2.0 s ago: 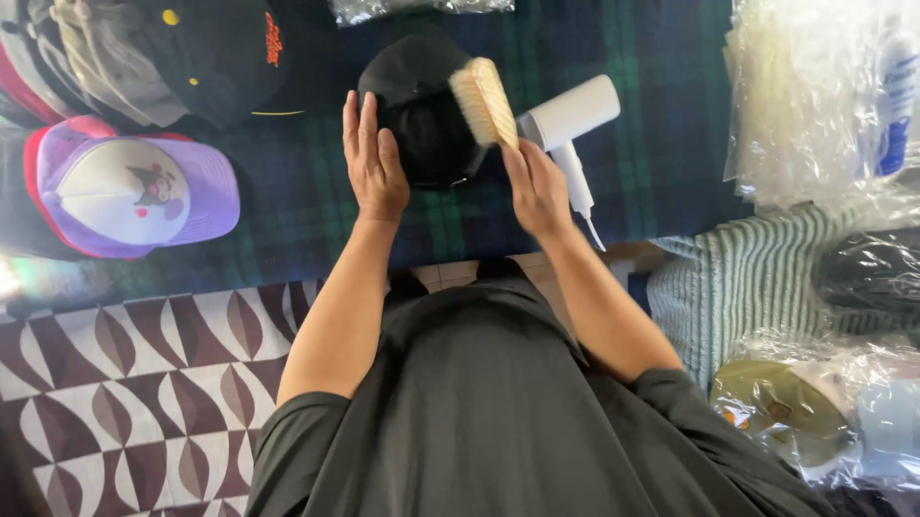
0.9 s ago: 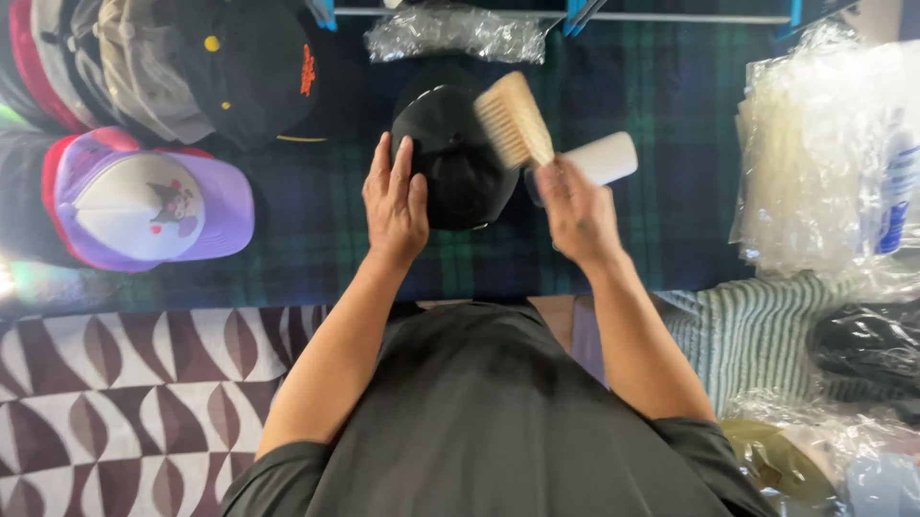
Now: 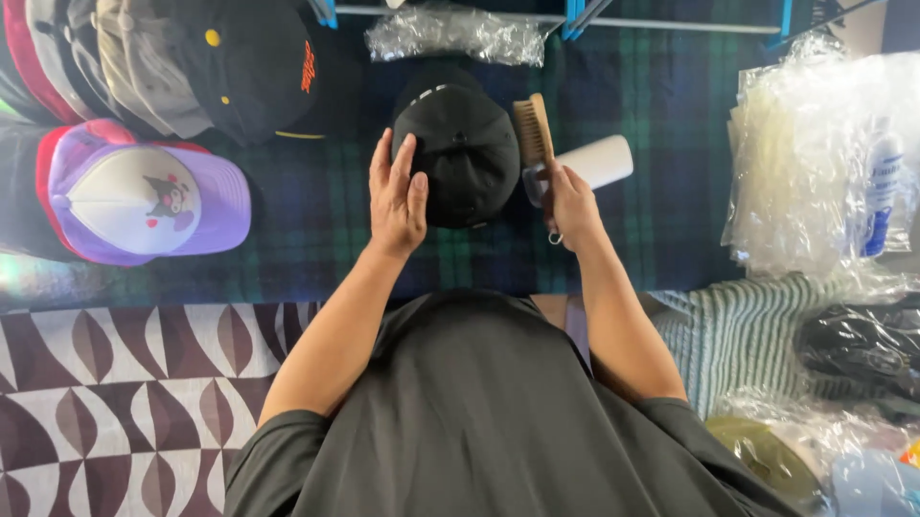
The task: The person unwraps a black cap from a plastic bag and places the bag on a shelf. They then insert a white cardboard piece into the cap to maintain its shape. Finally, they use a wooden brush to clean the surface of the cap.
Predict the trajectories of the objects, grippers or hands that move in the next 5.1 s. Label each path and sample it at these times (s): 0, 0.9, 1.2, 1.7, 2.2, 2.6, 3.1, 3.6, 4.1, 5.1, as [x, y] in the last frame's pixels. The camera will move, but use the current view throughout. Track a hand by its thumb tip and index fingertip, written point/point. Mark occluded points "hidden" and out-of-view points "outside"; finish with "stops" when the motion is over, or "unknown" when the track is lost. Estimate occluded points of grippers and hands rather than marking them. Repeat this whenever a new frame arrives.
wooden brush: [536, 135] [456, 198] [424, 236] [442, 237] [435, 196] [495, 186] [543, 189] [565, 149] [487, 139] [366, 193]
left hand: [416, 175]/[407, 135] [350, 141]/[403, 139] [351, 136]/[404, 138] [369, 148]/[406, 138] [375, 154]/[401, 139] [404, 171]/[400, 141] [404, 174]/[397, 137] [436, 198]/[429, 173] [468, 177]/[441, 137] [375, 218]/[361, 202]
right hand: [550, 162]/[532, 177] [475, 250]/[486, 248] [455, 258]/[467, 245] [477, 261]/[482, 240] [475, 229]/[486, 223] [510, 244]/[515, 226] [542, 229]/[522, 245] [546, 204]/[545, 208] [507, 158]/[511, 139] [507, 142]/[516, 112]

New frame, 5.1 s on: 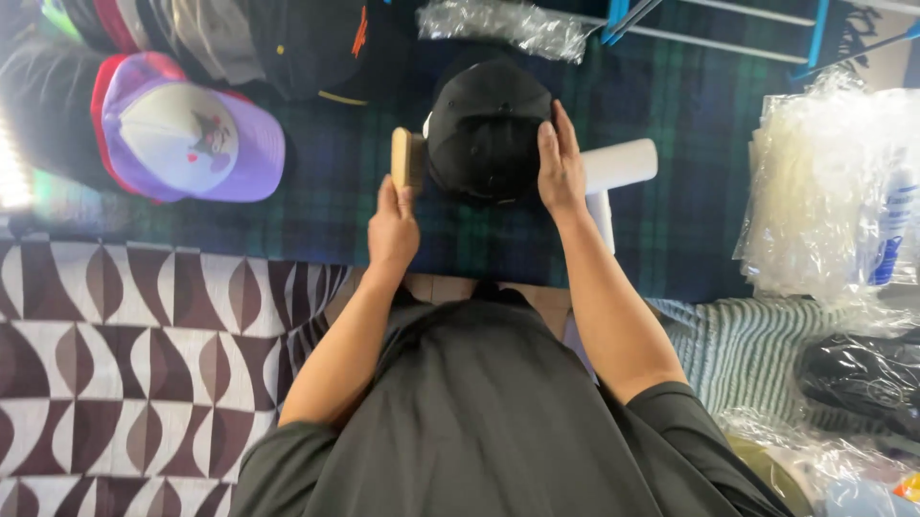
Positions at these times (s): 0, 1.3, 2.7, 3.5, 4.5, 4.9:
wooden brush: [405, 162] [513, 95] [565, 155] [628, 121] [417, 102] [432, 169]
left hand: [411, 187]/[398, 172] [461, 167]/[440, 127] [459, 171]/[438, 128] [470, 177]/[451, 143] [408, 116]/[400, 105] [428, 192]/[416, 165]
right hand: [548, 127]/[557, 104] [553, 128]/[560, 119] [565, 194]/[555, 195] [601, 180]/[609, 178] [536, 131]/[551, 104] [541, 137]/[558, 106]

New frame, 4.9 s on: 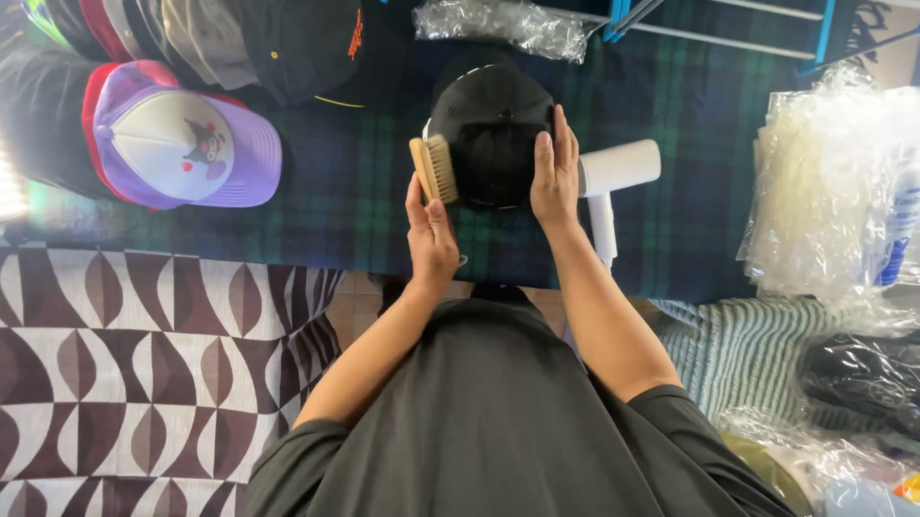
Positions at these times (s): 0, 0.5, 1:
wooden brush: [433, 172] [434, 120] [395, 142]
left hand: [428, 196]/[415, 168] [430, 158]/[413, 119] [412, 173]/[400, 174]
right hand: [544, 140]/[561, 107] [513, 175]/[560, 139] [455, 239]/[461, 193]

